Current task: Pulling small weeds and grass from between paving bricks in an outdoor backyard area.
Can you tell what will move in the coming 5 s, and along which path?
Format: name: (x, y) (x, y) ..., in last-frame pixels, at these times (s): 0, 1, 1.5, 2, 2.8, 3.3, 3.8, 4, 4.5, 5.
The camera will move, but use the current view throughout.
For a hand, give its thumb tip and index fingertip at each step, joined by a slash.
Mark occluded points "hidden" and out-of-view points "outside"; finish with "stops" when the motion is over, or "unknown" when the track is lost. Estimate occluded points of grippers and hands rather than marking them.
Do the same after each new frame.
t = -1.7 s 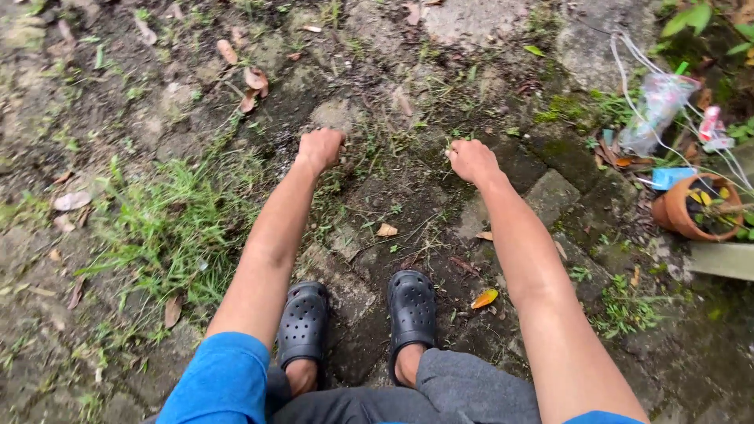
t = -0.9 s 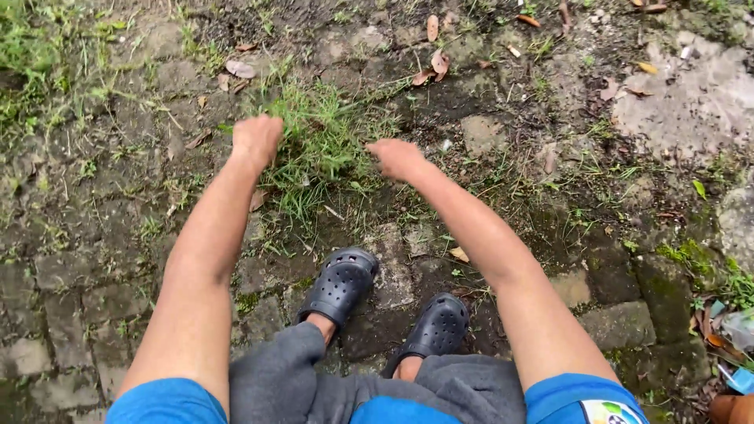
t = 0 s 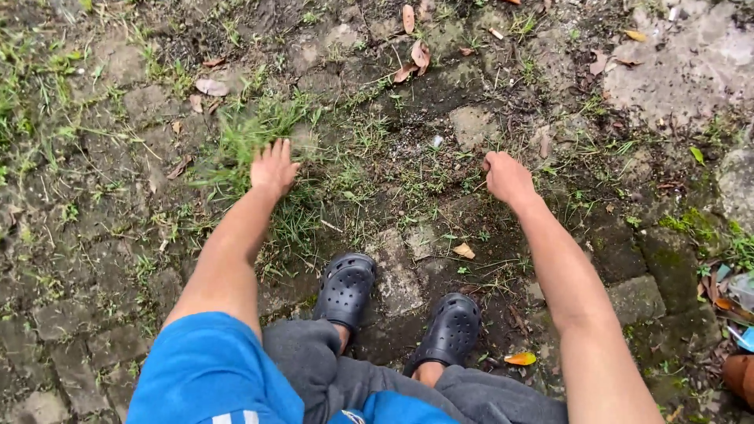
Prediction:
pile of pulled green grass and weeds: (251, 159) (266, 157) stops
left hand: (302, 163)/(289, 141) (362, 156)/(355, 158) (376, 123)/(373, 134) (386, 142)/(366, 124) (326, 152)/(323, 155) (290, 142)/(276, 132) (350, 97)/(349, 93) (364, 108)/(354, 101) (377, 97)/(375, 103) (384, 98)/(371, 90)
right hand: (491, 174)/(488, 172) (486, 182)/(483, 180) (486, 178)/(483, 177) (490, 189)/(486, 189) (500, 182)/(497, 181) (500, 178)/(497, 177) (487, 180)/(485, 180) (488, 188)/(485, 188) (496, 185)/(493, 185) (489, 184)/(485, 184)

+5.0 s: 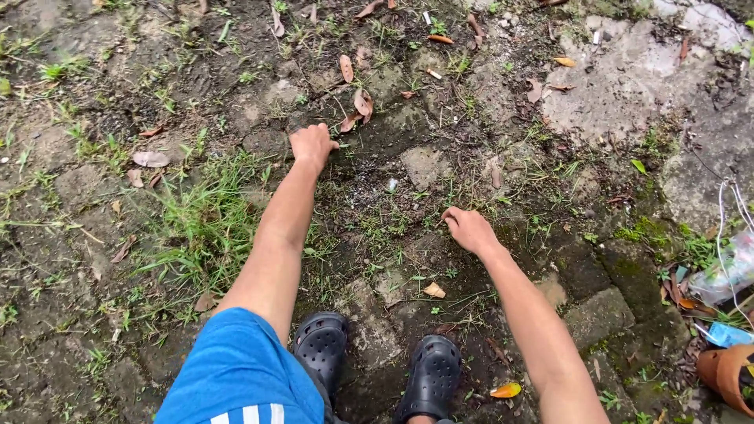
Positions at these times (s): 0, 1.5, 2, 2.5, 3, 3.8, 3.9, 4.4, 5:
left hand: (333, 146)/(318, 139) (220, 257)/(207, 249) (228, 209)/(219, 206) (226, 187)/(223, 187) (237, 146)/(234, 144) (241, 162)/(249, 157) (238, 177)/(245, 171) (249, 174)/(262, 170) (260, 179)/(269, 166)
right hand: (447, 224)/(443, 223) (476, 226)/(473, 228) (491, 231)/(490, 228) (482, 190)/(486, 197) (499, 186)/(505, 187) (472, 112)/(479, 108) (471, 113)/(476, 115) (475, 114)/(471, 117) (467, 77)/(482, 52)

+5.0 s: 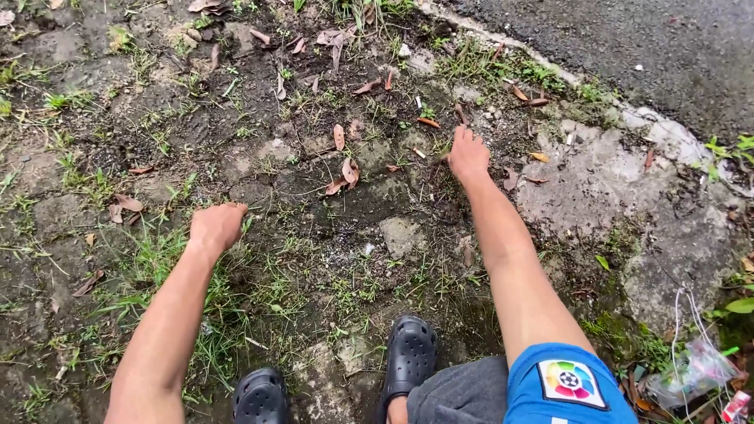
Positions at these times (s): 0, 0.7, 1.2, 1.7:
left hand: (231, 231)/(244, 218) (224, 236)/(239, 223) (252, 172)/(257, 173) (449, 136)/(449, 135)
right hand: (446, 160)/(460, 140) (452, 166)/(441, 169) (491, 120)/(488, 115) (562, 211)/(558, 213)

